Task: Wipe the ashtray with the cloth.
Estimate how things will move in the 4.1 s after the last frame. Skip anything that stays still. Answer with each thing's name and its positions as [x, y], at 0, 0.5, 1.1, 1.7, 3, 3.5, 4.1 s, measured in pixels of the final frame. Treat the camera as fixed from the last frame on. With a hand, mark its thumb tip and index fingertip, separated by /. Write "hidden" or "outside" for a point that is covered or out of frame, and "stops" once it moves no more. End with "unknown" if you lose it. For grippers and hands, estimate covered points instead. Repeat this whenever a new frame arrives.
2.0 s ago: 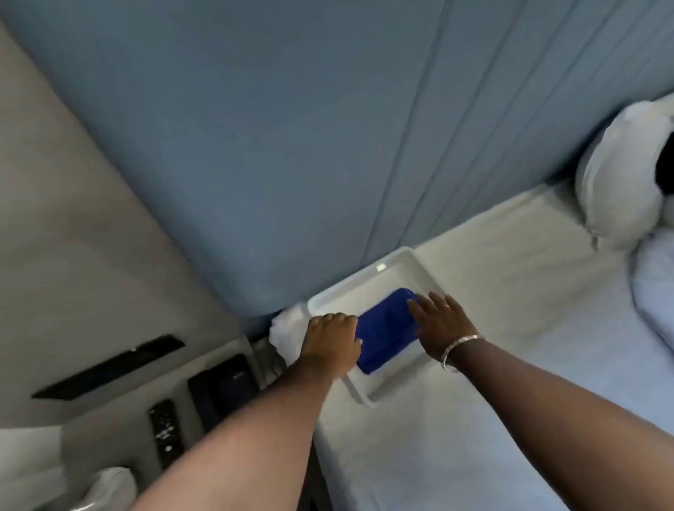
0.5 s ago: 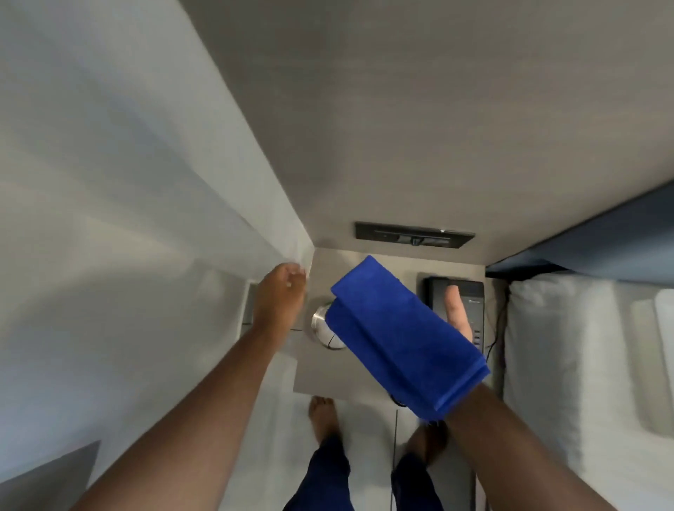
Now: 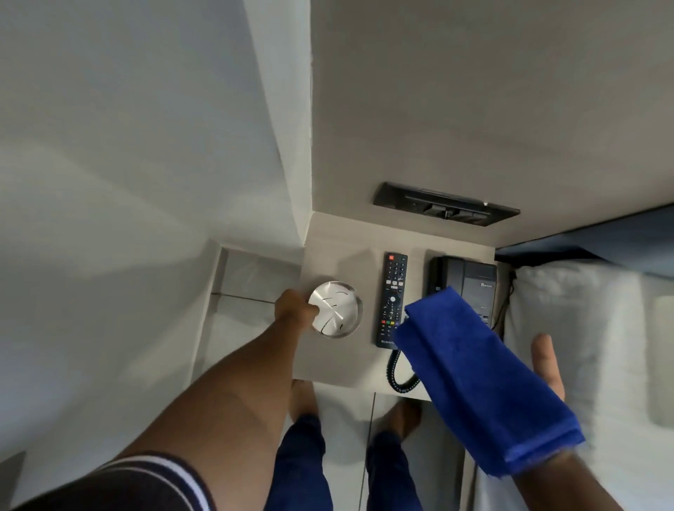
round steel ashtray: [335, 309] [438, 283] hidden hidden hidden hidden hidden
left hand: [312, 316]/[308, 310] [392, 293]/[432, 226] unknown

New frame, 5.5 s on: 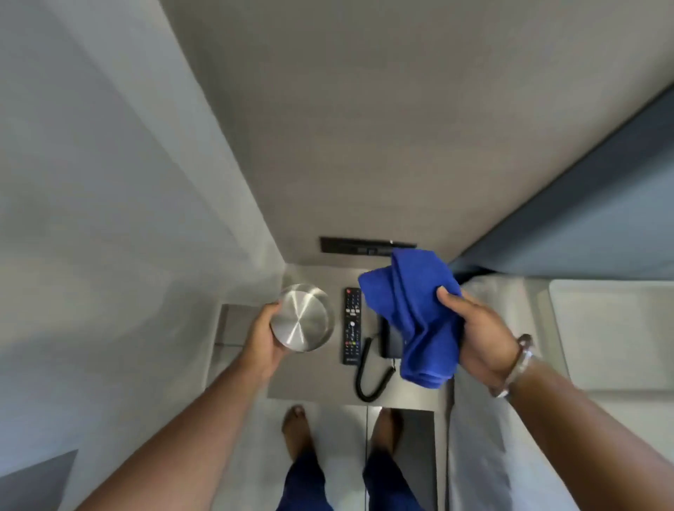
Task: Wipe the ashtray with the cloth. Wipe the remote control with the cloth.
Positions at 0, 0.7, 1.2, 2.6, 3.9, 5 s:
blue cloth: [416, 316] [405, 352] [420, 359] hidden hidden hidden
round steel ashtray: [302, 317] [317, 328] [308, 325] stops
black remote control: [352, 326] [352, 326] [363, 317] hidden hidden hidden
left hand: [283, 307]/[295, 307] [293, 318]/[303, 329] [359, 295]/[337, 296] unknown
right hand: [434, 294]/[415, 290] [416, 334]/[406, 328] [435, 342]/[423, 334] unknown

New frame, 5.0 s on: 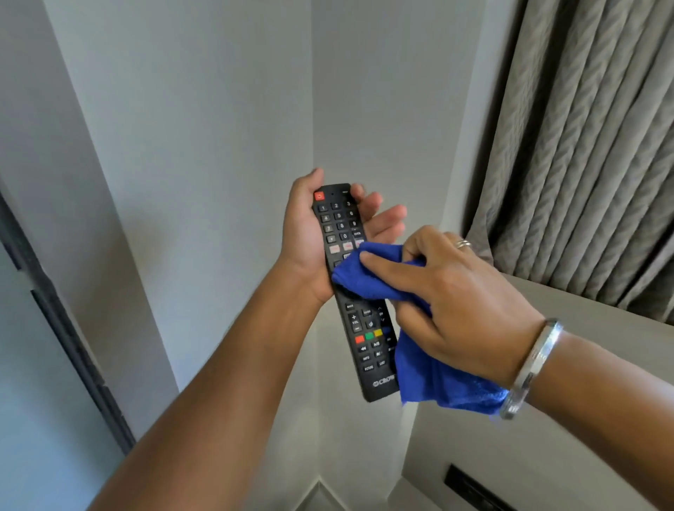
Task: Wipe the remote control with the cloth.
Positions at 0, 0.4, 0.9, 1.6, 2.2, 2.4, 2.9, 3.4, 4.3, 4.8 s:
blue cloth: [411, 321] [428, 359] [416, 387] [434, 399] [444, 420] [482, 413] [451, 444] [483, 408] [412, 365] [420, 357]
black remote control: [356, 295] [357, 300] [360, 295] [353, 292] [364, 310] [354, 309] [347, 306] [361, 317] [386, 340] [399, 342]
left hand: [324, 172]/[360, 197] [324, 187]/[355, 208] [330, 197]/[359, 217] [319, 198]/[346, 213] [330, 217]/[355, 231] [326, 216]/[350, 231] [314, 213]/[338, 227] [342, 208]/[374, 232] [378, 219]/[420, 253] [384, 220]/[412, 254]
right hand: [402, 298]/[364, 260] [408, 322]/[368, 286] [397, 337]/[359, 295] [421, 371]/[378, 335] [443, 391]/[396, 356] [466, 383]/[421, 349] [437, 416]/[387, 378] [469, 361]/[428, 314] [388, 326]/[367, 287] [415, 302]/[398, 273]

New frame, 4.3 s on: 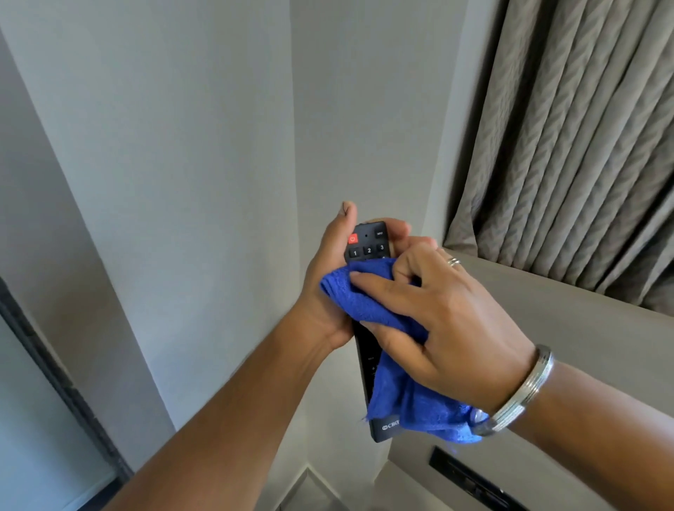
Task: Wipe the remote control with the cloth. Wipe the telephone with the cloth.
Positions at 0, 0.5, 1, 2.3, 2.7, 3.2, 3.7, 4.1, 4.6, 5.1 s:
blue cloth: [398, 358] [405, 350] [416, 350] [450, 476] outside outside outside outside outside outside
black remote control: [371, 335] [384, 338] [391, 339] [422, 363] [456, 508] outside outside stops
left hand: [361, 206]/[405, 242] [368, 206]/[398, 243] [382, 203]/[408, 239] [411, 296]/[430, 315] [461, 465]/[474, 491] outside outside outside outside outside
right hand: [372, 319]/[350, 278] [400, 293]/[382, 263] [407, 312]/[399, 300] [449, 466]/[423, 442] outside outside outside outside outside outside

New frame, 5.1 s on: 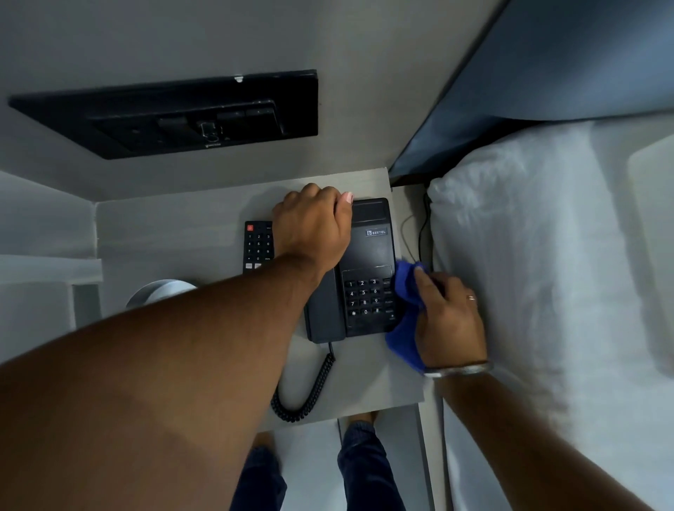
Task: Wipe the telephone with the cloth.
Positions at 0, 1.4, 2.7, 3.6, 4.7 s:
blue cloth: [406, 316] [393, 327] [375, 334] [369, 325] [345, 256]
black corded telephone: [353, 270] [350, 271] [349, 269] [346, 267] [359, 299]
left hand: [341, 194]/[330, 210] [349, 195]/[331, 206] [347, 196]/[330, 204] [334, 188]/[318, 170] [318, 304]/[283, 273]
right hand: [417, 313]/[414, 275] [398, 321]/[388, 284] [382, 363]/[368, 308] [373, 334]/[361, 278] [319, 239]/[300, 195]

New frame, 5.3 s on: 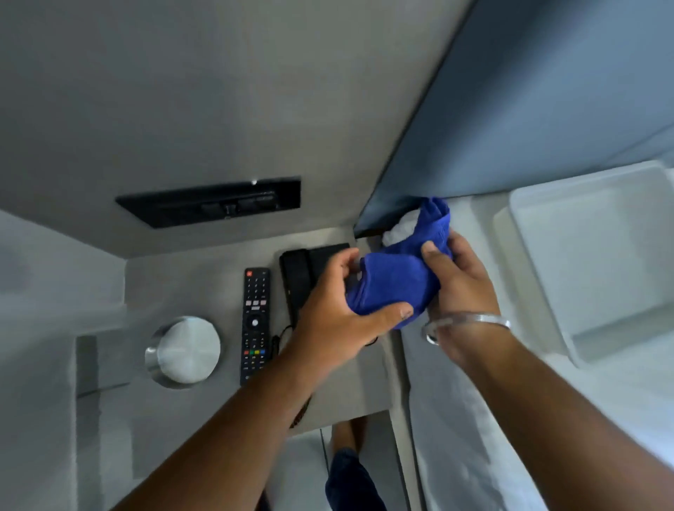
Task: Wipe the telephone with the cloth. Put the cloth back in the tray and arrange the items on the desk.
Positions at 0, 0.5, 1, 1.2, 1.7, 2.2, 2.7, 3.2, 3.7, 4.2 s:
blue cloth: [400, 272] [343, 277] [527, 217] [604, 215] [614, 261] [570, 248] [570, 248] hidden hidden hidden
black corded telephone: [314, 276] [314, 276] [314, 276] [314, 276] [314, 276] [338, 297] [330, 306] stops
left hand: [413, 316]/[372, 261] [325, 297]/[342, 259] [569, 267]/[545, 178] [597, 247]/[592, 226] [600, 238]/[594, 216] [314, 339]/[305, 267] [314, 343]/[301, 287] [263, 294]/[269, 263] [245, 302]/[249, 268] [256, 307]/[253, 268]
right hand: [420, 247]/[418, 229] [423, 247]/[387, 248] [652, 208]/[612, 183] outside outside [363, 332]/[378, 279] [347, 348]/[366, 300] [263, 377]/[251, 341] [275, 377]/[258, 343] [275, 387]/[260, 351]

